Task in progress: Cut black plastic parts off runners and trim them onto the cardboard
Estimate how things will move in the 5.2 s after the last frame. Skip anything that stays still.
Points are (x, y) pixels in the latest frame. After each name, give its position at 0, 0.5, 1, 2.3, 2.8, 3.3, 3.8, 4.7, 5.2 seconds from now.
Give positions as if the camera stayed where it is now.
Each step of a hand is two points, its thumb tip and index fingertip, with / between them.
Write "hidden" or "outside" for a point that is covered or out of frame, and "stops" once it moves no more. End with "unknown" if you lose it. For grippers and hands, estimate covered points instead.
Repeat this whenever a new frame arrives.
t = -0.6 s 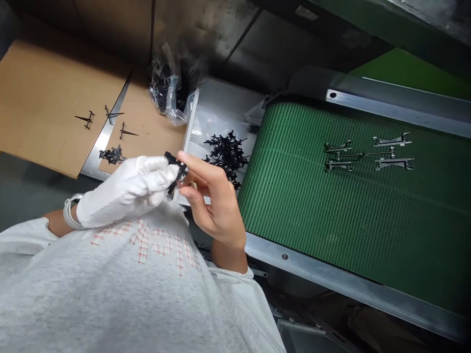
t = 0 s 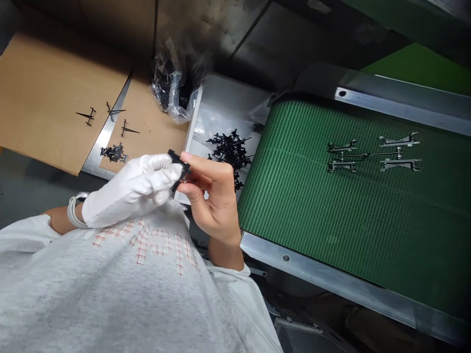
small black plastic part: (180, 171) (180, 174) (179, 175) (180, 181) (182, 179) (178, 174) (180, 177) (178, 183) (178, 183)
metal trimming knife: (190, 181) (187, 184) (188, 189) (191, 194) (207, 185) (197, 182) (187, 191) (186, 190) (183, 194)
left hand: (186, 170)/(161, 188) (179, 182)/(172, 192) (185, 177)/(159, 195) (187, 183)/(164, 196) (186, 182)/(159, 199) (189, 172)/(157, 192) (188, 177)/(156, 193) (185, 184)/(156, 199) (182, 183)/(156, 199)
right hand: (179, 190)/(175, 155) (180, 192)/(176, 161) (176, 199)/(178, 160) (172, 212)/(176, 171) (190, 193)/(183, 149) (192, 197)/(185, 153) (169, 200)/(180, 165) (159, 198)/(163, 169) (166, 205)/(169, 168)

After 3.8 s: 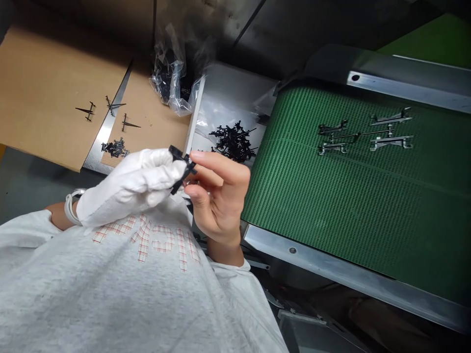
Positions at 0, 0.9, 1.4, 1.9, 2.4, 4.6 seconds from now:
metal trimming knife: (191, 182) (190, 182) (188, 186) (189, 185) (190, 185) (217, 175)
left hand: (192, 167)/(159, 185) (190, 175)/(159, 192) (186, 174)/(159, 191) (184, 179)/(159, 193) (188, 180)/(158, 192) unknown
right hand: (173, 193)/(183, 156) (162, 191)/(165, 161) (169, 197)/(172, 158) (173, 208)/(190, 162) (176, 199)/(195, 161) (180, 184)/(180, 171)

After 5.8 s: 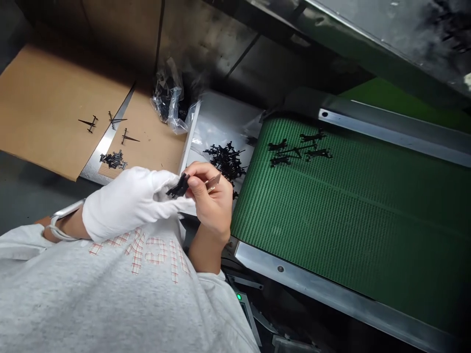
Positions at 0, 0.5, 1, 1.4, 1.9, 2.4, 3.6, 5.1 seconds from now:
small black plastic part: (179, 186) (193, 175) (191, 191) (183, 187) (184, 191) (182, 187) (183, 187) (184, 196)
metal trimming knife: (210, 183) (217, 183) (227, 186) (208, 190) (201, 194) (202, 195) (194, 196) (198, 200)
right hand: (186, 175)/(182, 180) (196, 174)/(187, 173) (196, 181)/(187, 179) (210, 200)/(186, 169) (193, 200)/(190, 173) (195, 199)/(196, 173) (183, 201)/(188, 174) (187, 205)/(182, 185)

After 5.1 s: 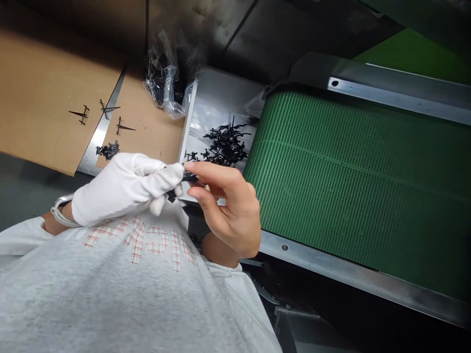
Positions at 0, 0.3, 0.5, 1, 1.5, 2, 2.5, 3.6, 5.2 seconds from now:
small black plastic part: (183, 180) (180, 178) (175, 183) (181, 181) (181, 181) (182, 180) (180, 179) (177, 161) hidden
metal trimming knife: (199, 184) (197, 182) (199, 180) (198, 182) (199, 182) (200, 180) (213, 168) (192, 192) (199, 172)
left hand: (201, 174)/(162, 211) (192, 164)/(155, 205) (198, 162)/(158, 200) (204, 160)/(171, 193) (200, 160)/(169, 193) (205, 163)/(173, 195) (204, 162)/(168, 195) (183, 142)/(169, 182) unknown
right hand: (187, 190)/(180, 168) (188, 190)/(182, 166) (190, 190)/(185, 166) (187, 190)/(183, 169) (188, 189)/(183, 169) (190, 187)/(182, 170) (204, 176)/(199, 155) (170, 196)/(183, 172) (197, 169)/(198, 173)

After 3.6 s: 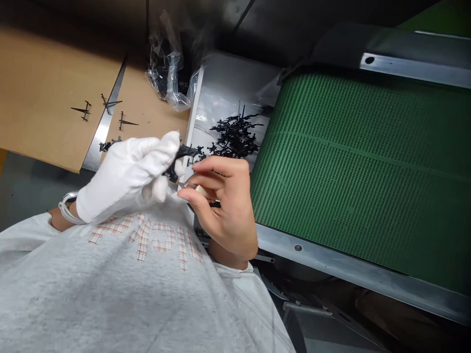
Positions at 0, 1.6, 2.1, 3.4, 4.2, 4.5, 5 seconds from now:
small black plastic part: (179, 158) hidden (113, 147) hidden hidden hidden hidden
metal trimming knife: (196, 191) (205, 167) (218, 174) (240, 186) (233, 188) (229, 185) (225, 190)
black runner with four parts: hidden hidden hidden (230, 169) (167, 195) (164, 197) (160, 203)
right hand: (172, 194)/(186, 169) (203, 165)/(205, 168) (214, 171)/(209, 172) (237, 155)/(234, 171) (230, 194)/(227, 159) (221, 194)/(214, 168) (214, 199)/(213, 175)

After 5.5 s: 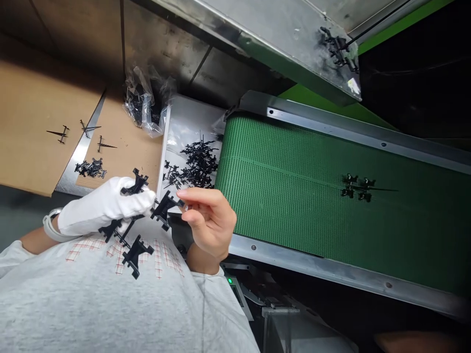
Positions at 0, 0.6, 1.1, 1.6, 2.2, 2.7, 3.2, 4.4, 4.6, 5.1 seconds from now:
metal trimming knife: (185, 207) (192, 198) (163, 220) (163, 217) (170, 201) (162, 225) (159, 222) (170, 206) (172, 203) (180, 189)
black runner with four parts: (137, 219) (134, 219) (137, 195) (138, 197) (139, 200) (134, 184) (134, 181) (140, 203) (144, 198) (141, 185)
left hand: (159, 197)/(136, 209) (156, 196)/(132, 204) (157, 171)/(143, 181) unknown
right hand: (181, 216)/(176, 192) (188, 200)/(185, 184) (153, 230)/(151, 213) (155, 223)/(151, 212) (168, 208)/(169, 191) (154, 240)/(154, 215) (151, 236)/(150, 215) (154, 208)/(155, 217) (157, 202)/(151, 207) (178, 196)/(172, 174)

